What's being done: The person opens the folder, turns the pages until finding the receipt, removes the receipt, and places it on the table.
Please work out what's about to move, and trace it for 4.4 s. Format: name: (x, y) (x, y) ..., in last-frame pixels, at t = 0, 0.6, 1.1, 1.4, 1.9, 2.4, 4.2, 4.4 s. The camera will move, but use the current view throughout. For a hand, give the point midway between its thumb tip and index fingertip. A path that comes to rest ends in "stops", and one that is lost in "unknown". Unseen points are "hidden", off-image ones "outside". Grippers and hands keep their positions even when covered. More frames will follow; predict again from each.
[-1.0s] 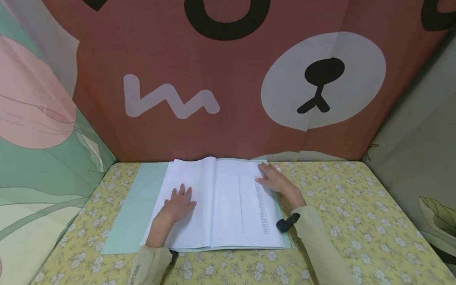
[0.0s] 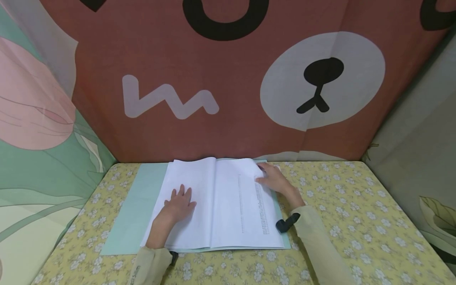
right hand: (258, 170) (259, 166) (267, 160) (267, 162) (267, 165) (267, 163) (253, 159) (248, 162)

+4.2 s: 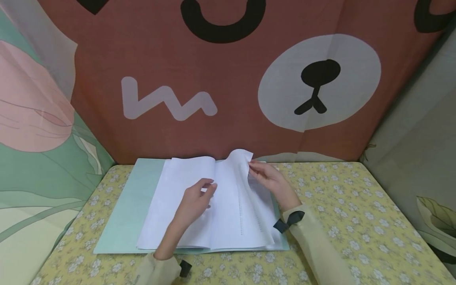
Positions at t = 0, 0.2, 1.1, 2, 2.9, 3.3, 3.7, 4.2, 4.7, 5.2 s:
white page with sideways printed text: (239, 198) (237, 199) (210, 199) (193, 200) (189, 204) (189, 204) (189, 205) (183, 204) stops
left hand: (217, 185) (218, 186) (199, 180) (177, 182) (166, 192) (175, 192) (184, 196) (204, 195) (202, 199) (202, 199)
right hand: (251, 161) (246, 163) (208, 159) (254, 159) (263, 164) (264, 165) (263, 168) stops

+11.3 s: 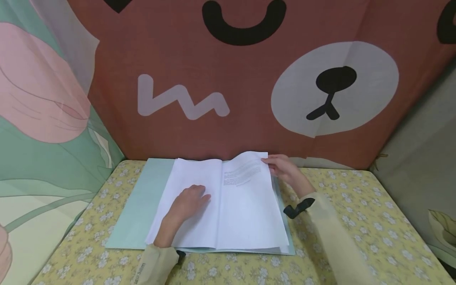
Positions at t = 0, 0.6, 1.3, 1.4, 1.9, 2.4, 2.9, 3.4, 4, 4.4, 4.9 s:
white page with a printed paragraph: (250, 200) (240, 195) (222, 196) (217, 196) (209, 197) (202, 197) (193, 196) (195, 200) (195, 204) (194, 204) (191, 205)
left hand: (208, 194) (210, 177) (210, 173) (211, 175) (202, 180) (196, 179) (180, 176) (177, 195) (183, 195) (195, 198) (210, 199)
right hand: (263, 160) (250, 154) (228, 149) (227, 149) (220, 152) (228, 151) (252, 156) (268, 160) (275, 160) (276, 163) (270, 174)

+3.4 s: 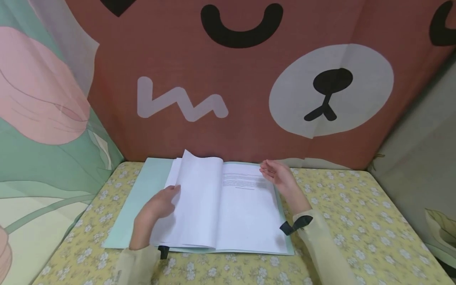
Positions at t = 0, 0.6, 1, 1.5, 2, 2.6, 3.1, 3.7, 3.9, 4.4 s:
left hand: (176, 196) (183, 196) (194, 199) (209, 200) unknown
right hand: (266, 161) (274, 161) (275, 164) (269, 175) (269, 175) (268, 174) (267, 174) (270, 168) (276, 164) (272, 168)

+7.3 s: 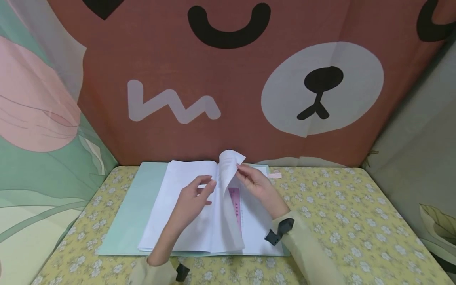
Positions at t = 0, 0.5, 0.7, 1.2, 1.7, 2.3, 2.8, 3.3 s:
white page with a printed paragraph: (228, 200) (226, 202) (221, 202) (192, 200) (187, 203) (185, 208) stops
pink paper receipt: (235, 207) (235, 207) (235, 207) (235, 207) (235, 207) (235, 207) (235, 207) (232, 217)
left hand: (217, 181) (219, 193) (212, 190) (177, 190) (168, 199) (167, 210) (180, 204) (208, 201)
right hand: (240, 165) (234, 168) (235, 169) (242, 166) (242, 168) (241, 175) (242, 184) (239, 187)

